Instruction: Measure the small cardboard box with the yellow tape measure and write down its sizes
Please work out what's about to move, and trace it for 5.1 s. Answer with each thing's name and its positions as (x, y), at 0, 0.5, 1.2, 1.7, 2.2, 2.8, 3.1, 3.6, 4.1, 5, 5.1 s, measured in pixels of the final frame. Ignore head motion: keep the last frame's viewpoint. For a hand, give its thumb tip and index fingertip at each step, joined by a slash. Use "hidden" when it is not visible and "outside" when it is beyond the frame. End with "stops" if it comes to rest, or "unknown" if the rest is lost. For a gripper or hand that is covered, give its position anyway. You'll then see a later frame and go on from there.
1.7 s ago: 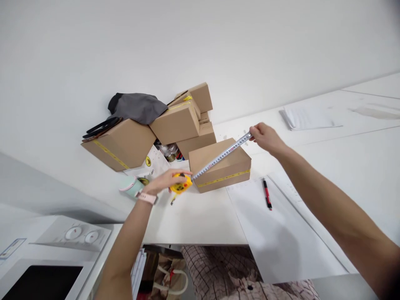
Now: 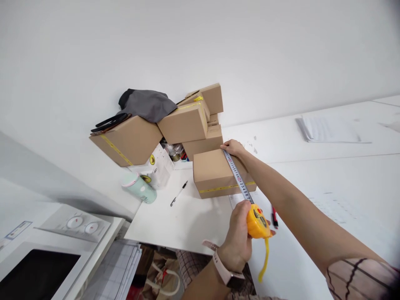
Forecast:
yellow tape measure: (258, 223) (201, 210) (206, 190) (248, 226) (246, 225) (237, 247) (242, 266) (247, 247) (217, 207) (211, 206) (211, 206)
small cardboard box with yellow tape: (221, 173) (221, 173) (229, 160) (223, 159) (222, 158) (218, 167) stops
red and black pen: (274, 216) (274, 216) (274, 216) (274, 216) (274, 216) (274, 216) (274, 216) (274, 216) (281, 206) (280, 189) (276, 189)
left hand: (249, 199)/(252, 205) (202, 201)/(199, 198) (206, 181)/(206, 178) (247, 212)/(247, 212) (247, 213)/(246, 212) (238, 240)/(238, 228) (249, 272)/(248, 255) (257, 258)/(232, 213) (220, 207)/(218, 186) (270, 220)/(265, 204) (270, 220)/(264, 204)
right hand: (221, 147)/(223, 150) (255, 145)/(250, 149) (242, 136)/(243, 140) (242, 140)/(230, 134) (239, 141)/(227, 138) (230, 168)/(230, 161) (304, 164)/(277, 159) (270, 218)/(268, 223) (276, 195)/(268, 191) (259, 186)/(270, 193) (258, 187)/(266, 191)

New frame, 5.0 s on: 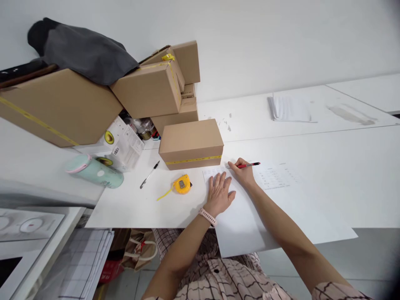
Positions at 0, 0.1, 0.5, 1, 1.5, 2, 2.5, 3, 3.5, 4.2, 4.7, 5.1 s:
yellow tape measure: (182, 185) (182, 185) (182, 185) (182, 185) (182, 185) (182, 185) (182, 185) (182, 185) (182, 185) (184, 184) (190, 184) (143, 138)
red and black pen: (245, 165) (242, 166) (239, 163) (239, 163) (239, 163) (240, 163) (240, 163) (240, 163) (241, 163) (230, 184) (227, 189) (227, 189)
right hand: (228, 163)/(236, 168) (227, 164)/(233, 167) (230, 165)/(233, 169) (229, 166)/(233, 170) (230, 166)/(233, 169) (231, 166)/(234, 169) (231, 166)/(234, 169) (232, 166)/(235, 169) (232, 165)/(235, 168) (240, 181)/(230, 176) (208, 176)/(211, 177) (219, 125)/(226, 131)

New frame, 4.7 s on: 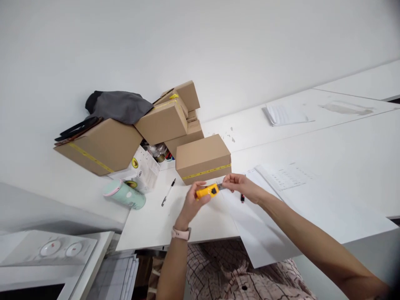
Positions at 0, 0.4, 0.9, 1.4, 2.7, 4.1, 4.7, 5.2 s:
yellow tape measure: (208, 192) (163, 158) (166, 161) (165, 165) (213, 184) (226, 200) (227, 201) (227, 231)
left hand: (208, 194)/(204, 183) (161, 154)/(158, 155) (163, 156)/(160, 157) (165, 165)/(162, 164) (210, 179)/(215, 177) (227, 199)/(225, 188) (230, 204)/(226, 190) (235, 242)/(224, 213)
right hand: (223, 180)/(225, 182) (224, 138)/(231, 142) (220, 144)/(223, 147) (223, 133)/(226, 138) (202, 130)/(203, 134) (219, 134)/(207, 130) (216, 133)/(208, 130) (226, 154)/(217, 157)

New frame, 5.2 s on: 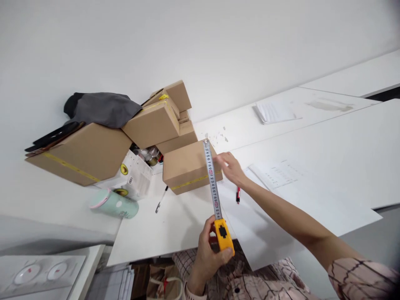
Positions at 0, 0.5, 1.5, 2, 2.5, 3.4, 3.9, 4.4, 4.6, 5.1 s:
yellow tape measure: (224, 237) (239, 234) (189, 205) stops
red and black pen: (238, 193) (238, 193) (265, 156) (251, 163) (251, 168) stops
left hand: (232, 249)/(219, 218) (246, 250)/(221, 205) (248, 199)/(247, 189) (258, 194)/(249, 182) stops
right hand: (219, 157)/(211, 160) (254, 199)/(245, 197) (253, 154)/(252, 162) (240, 167)/(242, 169) (241, 171)/(246, 175) stops

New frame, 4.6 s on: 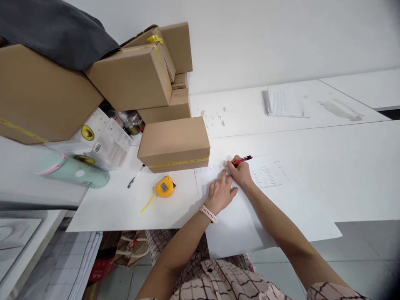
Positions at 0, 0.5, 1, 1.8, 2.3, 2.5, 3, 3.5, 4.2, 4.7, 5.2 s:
yellow tape measure: (165, 187) (165, 187) (165, 187) (167, 187) (185, 198) (168, 184) (118, 142) (125, 142) (176, 224) (176, 171) (180, 172)
red and black pen: (239, 161) (239, 161) (240, 161) (240, 186) (228, 204) stops
left hand: (236, 189)/(231, 176) (237, 189)/(231, 176) (237, 190)/(231, 176) (171, 193)/(162, 180) (184, 214)/(187, 189) (162, 190)/(165, 176) (113, 136)/(114, 135) unknown
right hand: (229, 162)/(233, 167) (229, 163)/(233, 167) (230, 163)/(234, 167) (251, 178)/(237, 170) (193, 187)/(190, 194) (192, 172)/(199, 179) (204, 130)/(207, 136) (198, 132)/(203, 136) (177, 130)/(182, 131) (170, 117)/(173, 118) (172, 121)/(175, 121)

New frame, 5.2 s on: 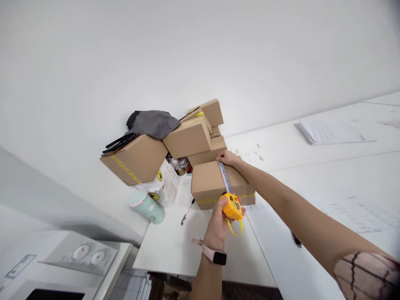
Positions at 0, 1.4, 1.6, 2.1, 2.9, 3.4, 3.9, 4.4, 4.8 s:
yellow tape measure: (233, 207) (240, 230) (257, 240) (254, 237) (251, 251) outside (261, 268) (210, 181) (207, 182)
small cardboard box with yellow tape: (221, 183) (231, 177) (230, 177) (230, 178) (230, 179) (222, 190) stops
red and black pen: (296, 240) (296, 240) (296, 240) (296, 240) (296, 240) (296, 240) (296, 240) (308, 218) (341, 191)
left hand: (226, 197)/(233, 195) (234, 228)/(225, 203) (261, 245)/(252, 218) (259, 240)/(252, 217) (259, 263)/(248, 228) outside/(269, 273) (270, 285)/(238, 224) (214, 185)/(208, 168) (296, 225)/(298, 220)
right hand: (217, 161)/(220, 161) (246, 153)/(240, 152) (248, 155)/(236, 148) (244, 158)/(229, 155) (240, 161)/(236, 152) (291, 192)/(274, 183) (294, 229)/(289, 226) (301, 210)/(291, 205) (312, 179)/(307, 187)

